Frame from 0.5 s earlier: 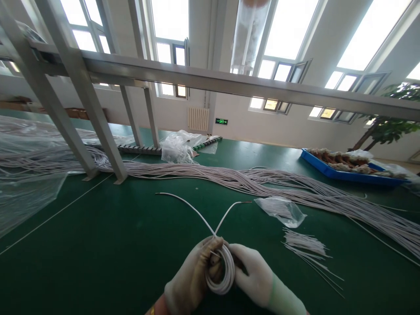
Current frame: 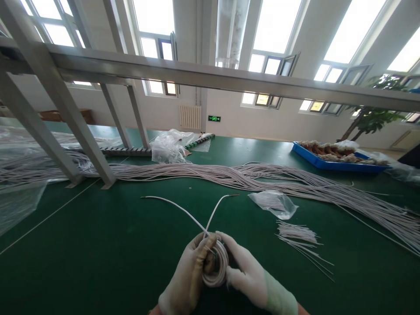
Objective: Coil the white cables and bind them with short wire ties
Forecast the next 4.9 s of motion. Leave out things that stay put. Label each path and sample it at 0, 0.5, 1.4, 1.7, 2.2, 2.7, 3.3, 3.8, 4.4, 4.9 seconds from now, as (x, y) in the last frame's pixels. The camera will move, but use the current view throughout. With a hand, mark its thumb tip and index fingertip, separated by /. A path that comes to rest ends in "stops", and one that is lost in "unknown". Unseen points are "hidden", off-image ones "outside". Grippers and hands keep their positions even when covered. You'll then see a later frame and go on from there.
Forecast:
coiled white cable: (215, 263) (216, 268) (224, 279) (219, 273) (221, 270) (224, 276) (222, 277) (225, 274) (219, 271) (213, 273)
short white wire tie: hidden hidden (227, 251) (225, 252) (224, 252) (229, 259) (226, 254) (229, 249) stops
right hand: (220, 270)/(216, 236) (224, 259)/(218, 232) (231, 253)/(220, 235) (229, 255)/(226, 255) (230, 254)/(232, 263) (234, 255)/(233, 263) (227, 256)/(227, 260) (232, 251)/(231, 257) (234, 249)/(232, 254) (231, 260)/(229, 262)

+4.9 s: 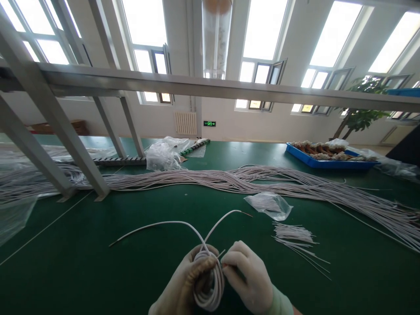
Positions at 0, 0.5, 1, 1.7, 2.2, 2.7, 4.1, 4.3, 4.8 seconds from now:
coiled white cable: (208, 280) (210, 285) (210, 286) (209, 273) (189, 287) (192, 275) (196, 272) (193, 278) (194, 285)
short white wire tie: (221, 255) (224, 262) (224, 270) (224, 267) (217, 259) (213, 250) (216, 256) (215, 255) (216, 260)
left hand: (214, 254)/(219, 255) (212, 258)/(221, 259) (215, 260)/(221, 258) (224, 266)/(221, 268) (191, 252)/(204, 255) (188, 244)/(202, 245) (207, 250)/(208, 255) (194, 245)/(205, 246) (192, 252)/(209, 243)
right hand: (227, 266)/(224, 268) (230, 263)/(221, 258) (226, 270)/(225, 274) (223, 265)/(233, 275) (218, 261)/(218, 269) (217, 249)/(216, 251) (209, 253)/(221, 267) (220, 250)/(215, 253) (221, 259)/(214, 263)

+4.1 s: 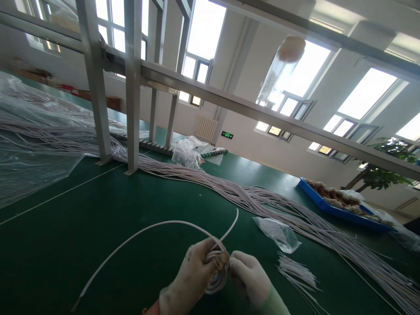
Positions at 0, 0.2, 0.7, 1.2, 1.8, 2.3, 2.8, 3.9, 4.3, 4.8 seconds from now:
coiled white cable: (216, 268) (214, 272) (215, 278) (215, 275) (215, 271) (216, 267) (213, 261) (223, 258) (218, 262) (214, 263)
left hand: (232, 251)/(226, 257) (223, 242)/(224, 248) (224, 247)/(226, 247) unknown
right hand: (224, 256)/(231, 273) (236, 257)/(229, 258) (236, 266)/(227, 267) (233, 269)/(228, 274) (229, 254)/(228, 269) (238, 259)/(232, 251) (216, 283)/(211, 267) (235, 260)/(222, 248) (223, 262)/(221, 249) (225, 264)/(219, 247)

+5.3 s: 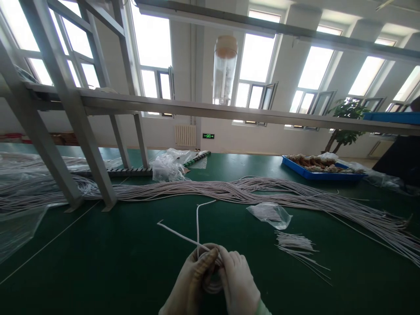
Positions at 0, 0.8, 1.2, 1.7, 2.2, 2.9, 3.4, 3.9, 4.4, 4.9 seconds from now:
coiled white cable: (213, 270) (214, 274) (217, 275) (216, 274) (220, 282) (219, 279) (217, 274) (217, 278) (218, 278) (214, 281)
short white wire tie: hidden hidden (305, 259) (292, 254) (236, 264) (221, 268) (224, 246) (225, 246) (226, 249) (224, 255)
left hand: (211, 246)/(215, 249) (211, 248)/(213, 250) (211, 258)/(217, 250) (210, 258)/(213, 250) (215, 264)/(222, 258) (217, 269)/(214, 254) (219, 263)/(218, 249) (214, 247)/(218, 250) (221, 256)/(222, 254) (215, 257)/(221, 255)
right hand: (220, 268)/(215, 250) (225, 267)/(220, 253) (315, 269)/(308, 267) (302, 270)/(294, 266) (252, 265)/(244, 265) (232, 273)/(221, 252) (223, 263)/(213, 248) (221, 253)/(217, 250) (240, 231)/(233, 233) (228, 259)/(225, 258)

